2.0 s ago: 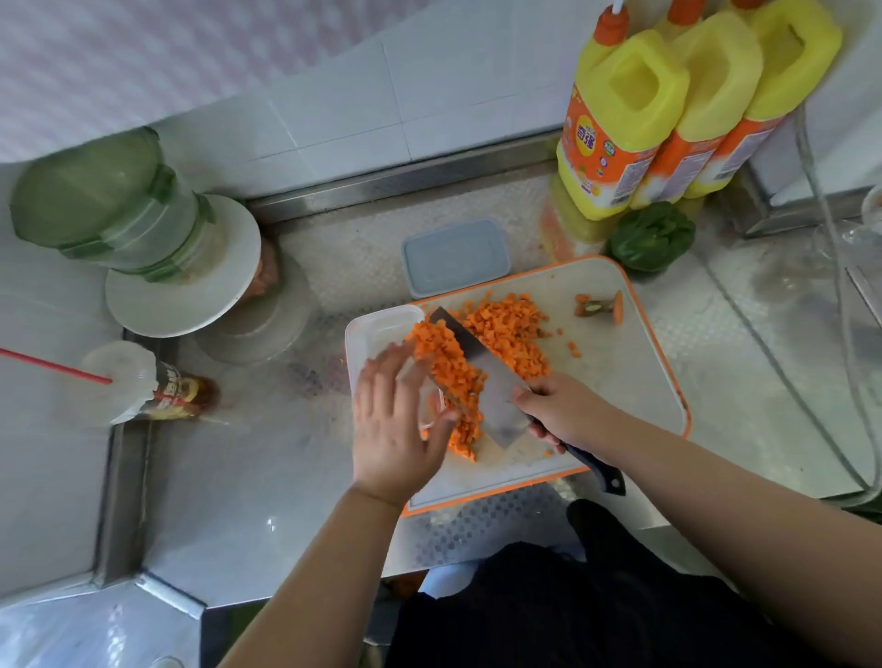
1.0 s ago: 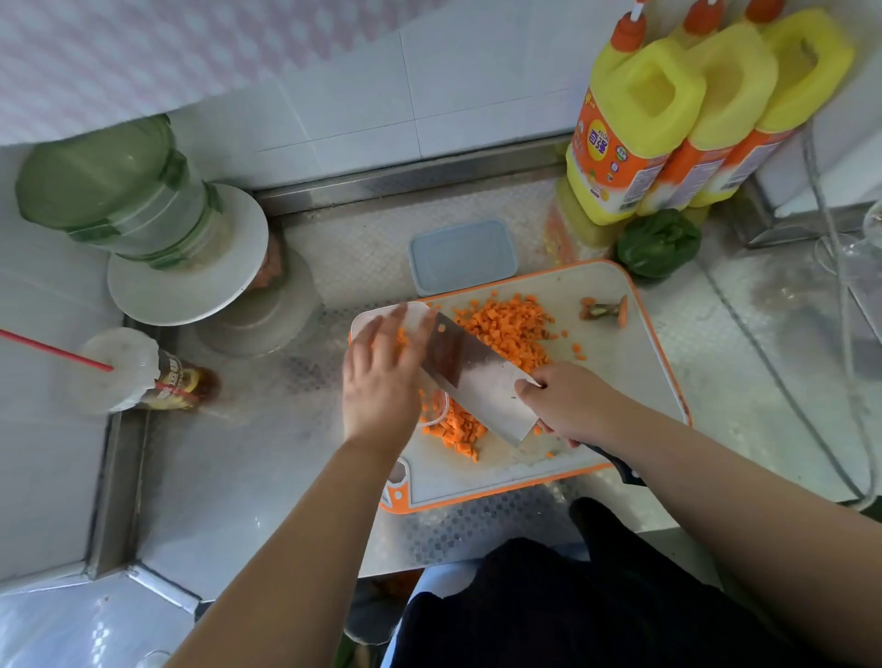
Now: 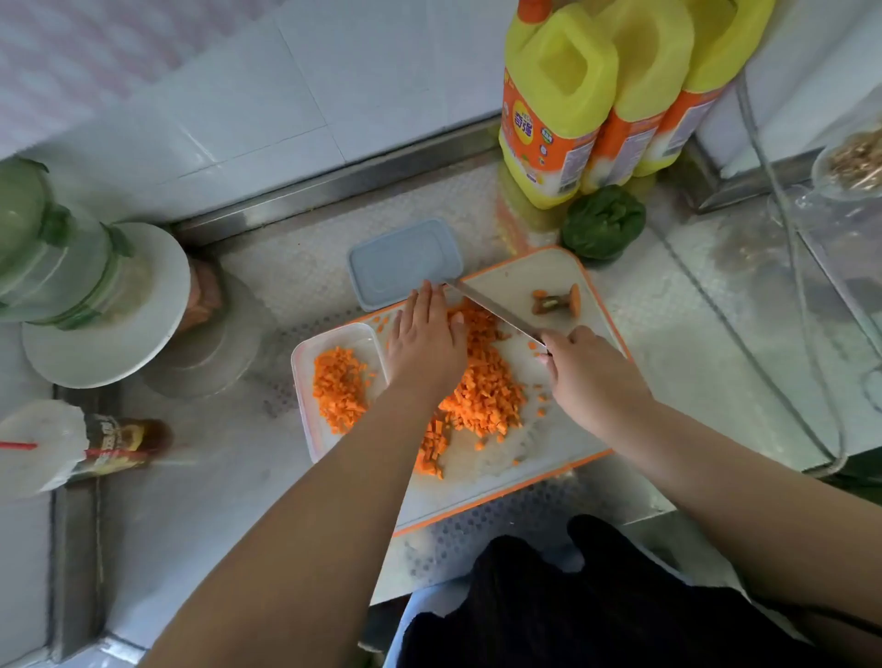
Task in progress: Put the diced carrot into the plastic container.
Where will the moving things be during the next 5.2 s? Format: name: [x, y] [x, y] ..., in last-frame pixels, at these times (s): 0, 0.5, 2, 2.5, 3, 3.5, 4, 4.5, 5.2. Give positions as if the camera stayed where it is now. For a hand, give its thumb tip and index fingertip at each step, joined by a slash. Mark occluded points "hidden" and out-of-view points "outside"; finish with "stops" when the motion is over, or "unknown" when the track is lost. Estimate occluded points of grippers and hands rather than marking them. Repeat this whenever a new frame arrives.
steel cleaver with black handle: [517, 322] [530, 326] [441, 393] [438, 376] [449, 367] [575, 358] [509, 378] [515, 381] [470, 405]
diced carrot: [478, 379] [484, 376] [332, 391] [442, 412] [442, 412] [442, 412] [465, 383] [465, 383] [328, 411]
left hand: [454, 312]/[432, 282] [455, 312]/[450, 298] [401, 365]/[396, 364] [355, 384]/[349, 344] [360, 400]/[347, 378] [419, 389]/[402, 357] [457, 409]/[437, 362] [447, 396]/[436, 367] [447, 406]/[438, 385]
right hand: [545, 348]/[542, 330] [567, 330]/[569, 352] [451, 373]/[461, 395] [464, 353]/[485, 380] [481, 349]/[503, 377] [608, 366]/[622, 393] [532, 388]/[534, 402] [531, 389]/[545, 403] [456, 391]/[460, 414]

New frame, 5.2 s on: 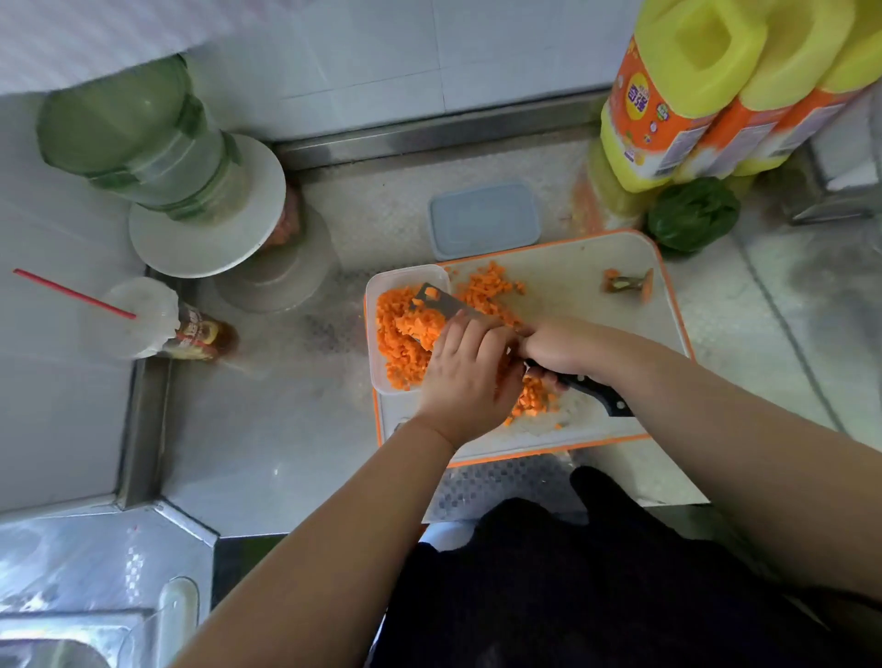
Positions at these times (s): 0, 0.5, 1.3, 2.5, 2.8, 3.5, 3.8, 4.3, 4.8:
steel cleaver with black handle: [531, 361] [493, 345] [546, 292] [523, 278] [519, 314] [544, 327] [543, 346] [519, 339] [501, 334]
diced carrot: [416, 328] [496, 362] [496, 362] [496, 362] [496, 362] [521, 355] [516, 343] [473, 301] [451, 295]
left hand: [511, 356]/[505, 335] [428, 314]/[419, 317] [421, 334]/[410, 311] [423, 359]/[418, 317] [426, 355]/[416, 316] [492, 297]/[467, 277] [523, 302]/[499, 286] [506, 298]/[483, 287] [482, 290]/[472, 284]
right hand: [520, 345]/[519, 367] [513, 331]/[526, 358] [582, 296]/[593, 327] [574, 286]/[548, 270] [577, 318]/[554, 305] [574, 333]/[573, 349] [550, 338]/[551, 357] [513, 312]/[504, 328] [504, 315]/[508, 333]

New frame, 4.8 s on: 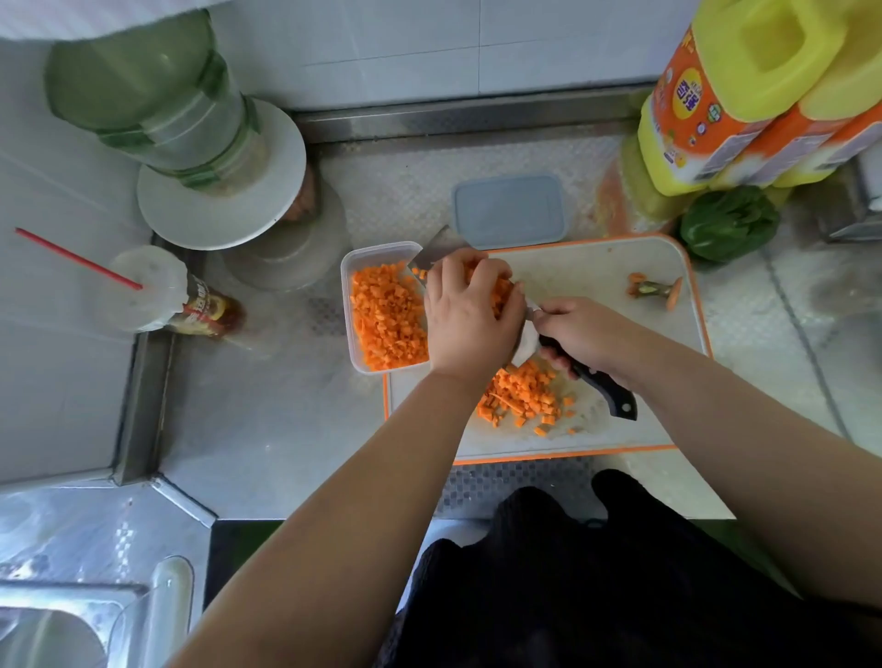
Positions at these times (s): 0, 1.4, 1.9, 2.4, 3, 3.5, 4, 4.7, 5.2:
steel cleaver with black handle: [526, 335] [450, 278] [430, 261] [503, 250] [573, 287] [568, 302] [571, 394] [535, 366] [618, 340]
clear plastic container: [387, 309] [387, 309] [387, 309] [390, 304] [420, 272] stops
diced carrot: [482, 292] [415, 321] [392, 301] [392, 301] [425, 273] stops
left hand: [509, 288]/[499, 280] [386, 302]/[377, 268] [437, 325]/[395, 284] [445, 344]/[425, 344] [414, 334]/[419, 324] [463, 380]/[409, 347] [448, 346]/[456, 325] [434, 356]/[437, 333] [516, 344]/[464, 313]
right hand: [531, 315]/[535, 335] [483, 271]/[495, 305] [467, 262]/[466, 277] [542, 272]/[552, 300] [611, 318]/[597, 305] [618, 327]/[608, 314] [605, 392]/[641, 394] [570, 365]/[610, 371] [642, 355]/[651, 383]

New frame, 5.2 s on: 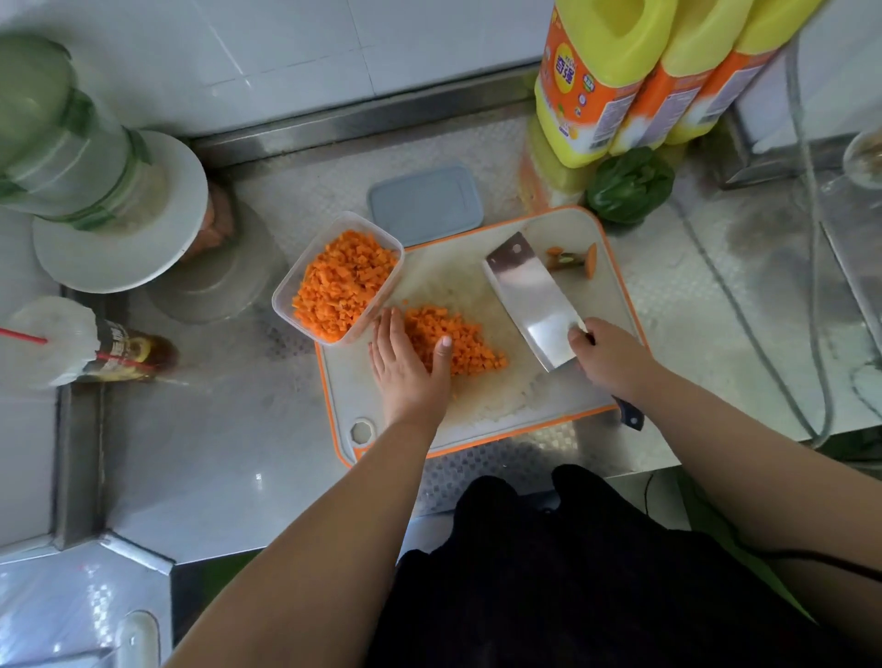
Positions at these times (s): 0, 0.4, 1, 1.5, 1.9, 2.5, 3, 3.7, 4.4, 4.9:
steel cleaver with black handle: [544, 314] [500, 352] [504, 330] [473, 312] [451, 335] [453, 319] [486, 302] [494, 303] [473, 324] [513, 342]
clear plastic container: [338, 281] [338, 281] [342, 273] [356, 292] [356, 292] [356, 292] [356, 292] [359, 290] [354, 284] [349, 287]
diced carrot: [340, 284] [464, 319] [483, 316] [435, 305] [360, 294] [364, 288] [357, 289] stops
left hand: [442, 335]/[394, 313] [484, 316]/[445, 294] [368, 316]/[346, 312] [407, 301]/[393, 285] [433, 307]/[429, 295] [359, 299]/[355, 274] [376, 310]/[368, 293] [388, 341]/[381, 327] [368, 337]/[367, 323] [503, 362]/[497, 320]
right hand: [568, 324]/[580, 350] [502, 369]/[509, 395] [522, 346]/[537, 359] [486, 331]/[500, 344] [447, 322]/[451, 335] [472, 312]/[486, 337] [513, 299]/[531, 327] [538, 320]/[519, 294] [518, 323]/[488, 301] [538, 366]/[518, 347]

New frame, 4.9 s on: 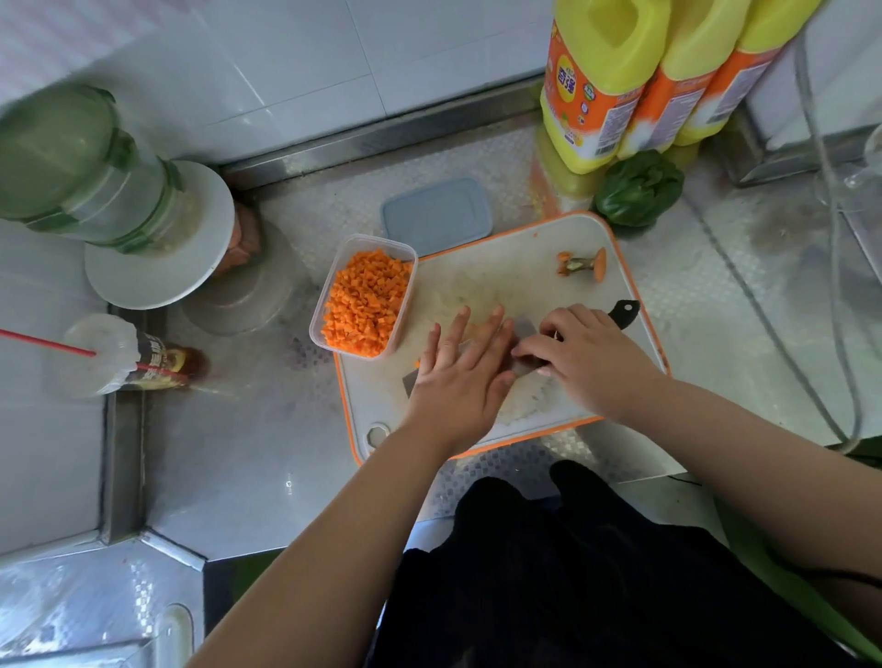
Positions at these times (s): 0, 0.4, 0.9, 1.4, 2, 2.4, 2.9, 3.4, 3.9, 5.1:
steel cleaver with black handle: [521, 347] [537, 350] [562, 316] [510, 372] [476, 333] [411, 323] [444, 296] [521, 304] [527, 323] [533, 322]
left hand: [510, 366]/[505, 326] [457, 369]/[444, 331] [463, 344]/[429, 324] [481, 343]/[450, 327] [471, 285]/[446, 259] [374, 261]/[370, 269] [351, 301]/[378, 255] [408, 309]/[391, 306] [433, 376]/[418, 354] [343, 296]/[369, 270]
right hand: [547, 370]/[526, 352] [595, 356]/[579, 346] [587, 328]/[598, 340] [516, 388]/[538, 401] [482, 350]/[505, 357] [428, 329]/[436, 337] [475, 320]/[487, 338] [551, 323]/[563, 337] [557, 342]/[569, 356] [574, 320]/[577, 313]

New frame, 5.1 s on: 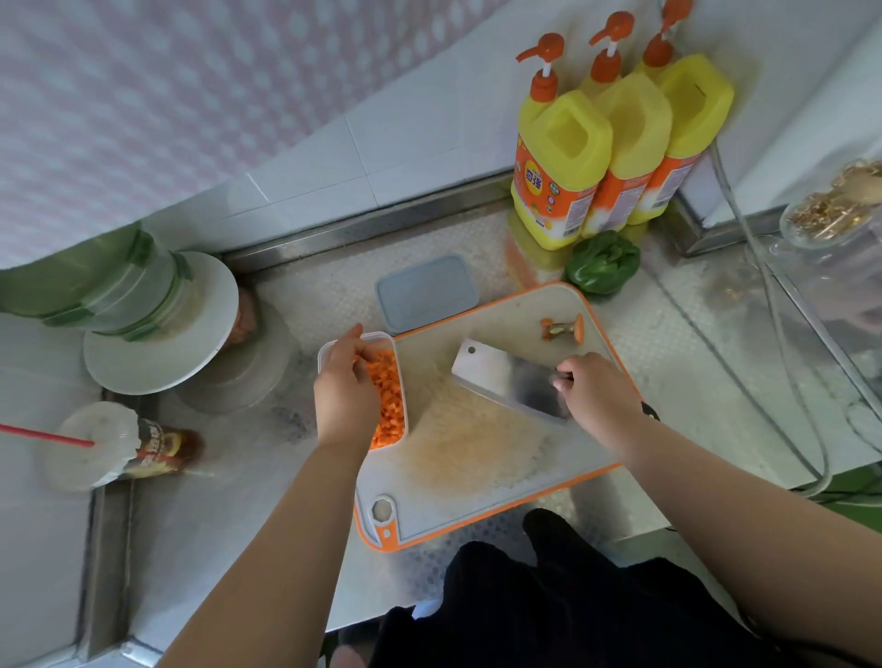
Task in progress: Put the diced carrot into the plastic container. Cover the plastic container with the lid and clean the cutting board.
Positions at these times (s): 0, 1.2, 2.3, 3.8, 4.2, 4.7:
steel cleaver with black handle: [524, 383] [477, 389] [522, 383] [531, 364] [524, 355] [516, 373]
left hand: [348, 370]/[372, 344] [375, 400]/[372, 384] [461, 399]/[459, 391] [472, 416]/[479, 402] [386, 388]/[385, 392] [355, 394]/[313, 373]
right hand: [562, 379]/[563, 372] [426, 318]/[416, 298] [565, 406]/[575, 393] [558, 388]/[570, 399] [547, 374]/[570, 343] [459, 287]/[483, 264]

